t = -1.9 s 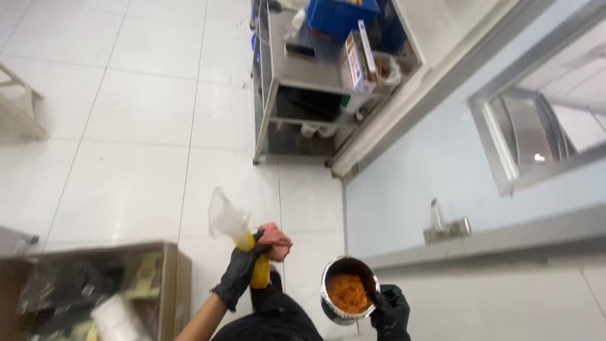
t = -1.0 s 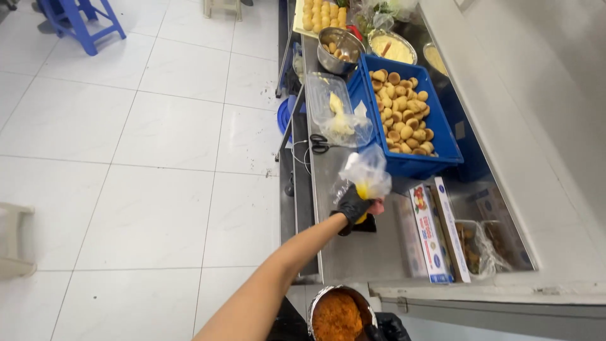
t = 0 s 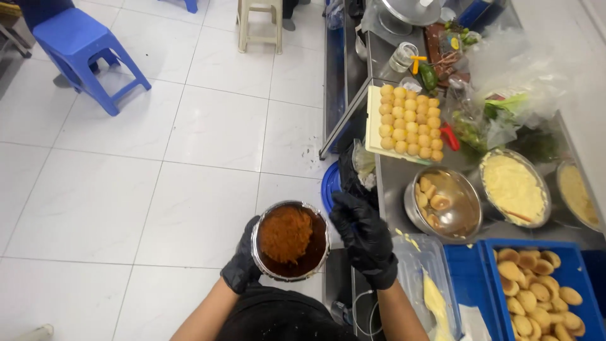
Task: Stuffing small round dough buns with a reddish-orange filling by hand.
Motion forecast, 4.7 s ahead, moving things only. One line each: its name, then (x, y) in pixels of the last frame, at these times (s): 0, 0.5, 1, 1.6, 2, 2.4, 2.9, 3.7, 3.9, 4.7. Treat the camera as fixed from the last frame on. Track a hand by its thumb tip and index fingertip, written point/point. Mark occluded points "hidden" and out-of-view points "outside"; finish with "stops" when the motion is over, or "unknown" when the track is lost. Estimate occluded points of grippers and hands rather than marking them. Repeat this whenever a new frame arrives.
metal pot of orange filling: (291, 241) (292, 191) (280, 172) (277, 164) (281, 150) (267, 127) stops
pinch of orange filling: hidden hidden hidden (274, 160) (276, 138) (268, 135) (273, 132) (275, 128) (274, 128) (282, 127)
left hand: (271, 220)/(288, 215) (253, 173)/(276, 172) (243, 152)/(266, 149) (250, 150)/(275, 163) (252, 139)/(266, 151) (256, 138)/(264, 120) (267, 131)/(274, 127) (265, 129)/(269, 122) (266, 130)/(270, 123) (264, 132)/(273, 116)
right hand: (333, 219)/(335, 201) (290, 189)/(287, 177) (281, 174)/(280, 166) (279, 168)/(280, 153) (283, 144)/(287, 132) (279, 138)/(281, 123) (264, 137)/(273, 111) (282, 137)/(285, 126) (279, 134)/(282, 121) (287, 134)/(289, 121)

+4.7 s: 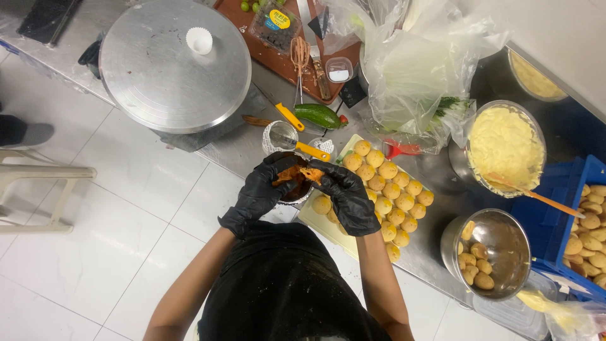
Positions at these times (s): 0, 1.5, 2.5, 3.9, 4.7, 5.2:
pinch of orange filling: (309, 174) (316, 187) (325, 196) (325, 197) hidden hidden
left hand: (291, 183)/(293, 163) (310, 195)/(315, 181) (311, 229)/(315, 209) (303, 218)/(313, 199) (264, 190)/(263, 178) (263, 192)/(261, 175)
right hand: (319, 182)/(316, 169) (335, 204)/(325, 183) (328, 204)/(325, 191) (329, 203)/(327, 190) (287, 172)/(282, 165) (277, 163)/(273, 162)

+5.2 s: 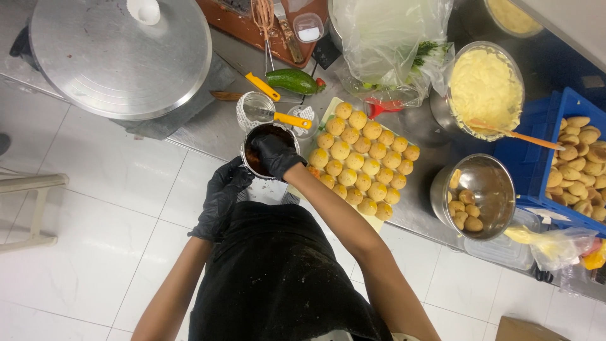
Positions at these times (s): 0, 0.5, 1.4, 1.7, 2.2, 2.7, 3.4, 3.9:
pinch of orange filling: hidden (270, 155) (278, 162) (284, 170) (345, 179) (327, 184) stops
left hand: (244, 176)/(240, 160) (262, 164)/(260, 142) (269, 164)/(278, 158) (276, 168)/(285, 161) (308, 187)/(316, 166) (280, 178)/(287, 153) (255, 170)/(258, 146) (247, 164)/(253, 140)
right hand: (256, 145)/(252, 144) (275, 157)/(268, 142) (285, 173)/(277, 151) (287, 183)/(281, 156) (341, 188)/(342, 175) (332, 192)/(330, 181) (329, 185)/(328, 175) (331, 186)/(330, 177)

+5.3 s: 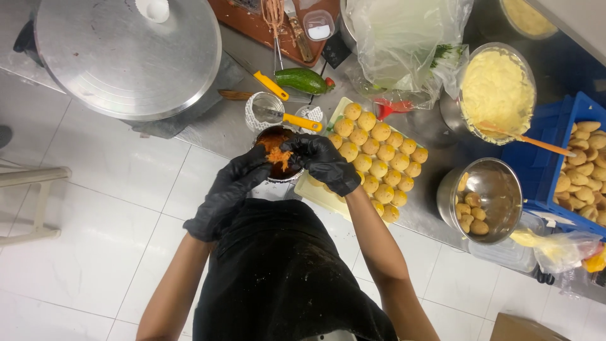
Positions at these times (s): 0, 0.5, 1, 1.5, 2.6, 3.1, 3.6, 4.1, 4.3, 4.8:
pinch of orange filling: (278, 156) (284, 155) (286, 157) (285, 150) (276, 152) (281, 157) (303, 181) (333, 156) (326, 156) (325, 155)
left hand: (263, 172)/(261, 150) (273, 158)/(273, 150) (279, 169)/(277, 142) (273, 152)/(277, 143) (272, 158)/(278, 142) (281, 166)/(286, 144) (291, 195)/(296, 183) (311, 196)/(316, 178) (300, 203)/(307, 183) (263, 190)/(269, 165)
right hand: (298, 167)/(284, 146) (288, 164)/(286, 146) (293, 162)/(292, 146) (290, 160)/(289, 142) (283, 166)/(275, 143) (289, 170)/(279, 148) (300, 199)/(292, 178) (325, 161)/(327, 146) (321, 162)/(323, 146) (332, 158)/(324, 150)

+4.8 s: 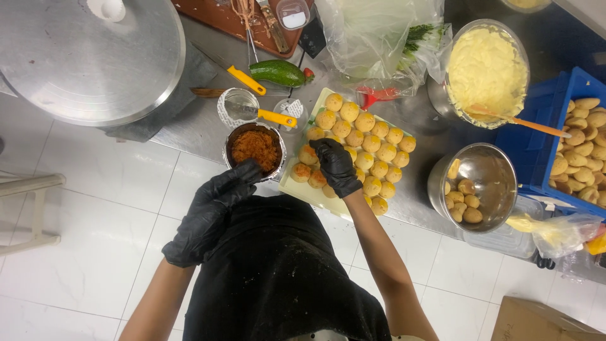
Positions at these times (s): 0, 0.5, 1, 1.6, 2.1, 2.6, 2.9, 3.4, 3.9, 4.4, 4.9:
pinch of orange filling: hidden hidden hidden (251, 159) (257, 153) (241, 152) (242, 152) (245, 154) (253, 154) (259, 153) (275, 160)
left hand: (244, 193)/(250, 166) (229, 179)/(233, 156) (203, 172)/(207, 147) (200, 175)/(203, 154) (254, 161)/(252, 148) (245, 158)/(246, 150) (237, 159)/(234, 148) (232, 151)/(248, 149) (245, 158)/(247, 152) (242, 159)/(242, 151) (268, 165)/(272, 151)
right hand: (321, 154)/(312, 146) (322, 156)/(311, 146) (303, 167)/(297, 149) (254, 155)/(250, 146) (272, 151)/(270, 139) (259, 167)/(254, 145) (264, 160)/(265, 147) (254, 173)/(255, 141) (256, 174)/(254, 143) (272, 164)/(270, 146) (287, 170)/(280, 149)

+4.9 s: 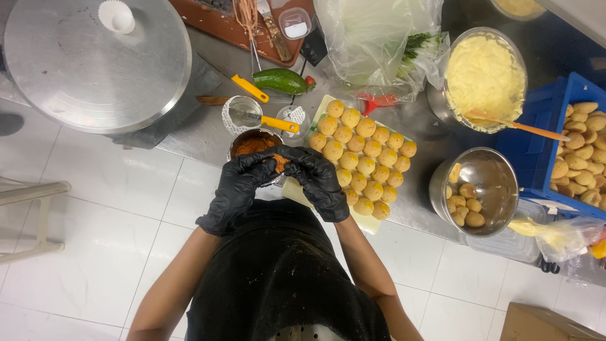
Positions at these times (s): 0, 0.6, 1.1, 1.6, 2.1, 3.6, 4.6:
pinch of orange filling: (278, 162) (315, 178) (333, 173) (332, 164) (329, 162) (323, 155) (329, 157)
left hand: (271, 167)/(275, 153) (312, 181)/(317, 173) (328, 190)/(327, 175) (294, 195)/(296, 176) (286, 204)/(292, 178) (284, 200)/(290, 181) (295, 207)/(300, 188)
right hand: (290, 171)/(283, 150) (323, 189)/(323, 171) (335, 186)/(336, 167) (337, 171)/(335, 155) (336, 168)/(333, 155) (320, 156)/(321, 138) (325, 160)/(330, 144)

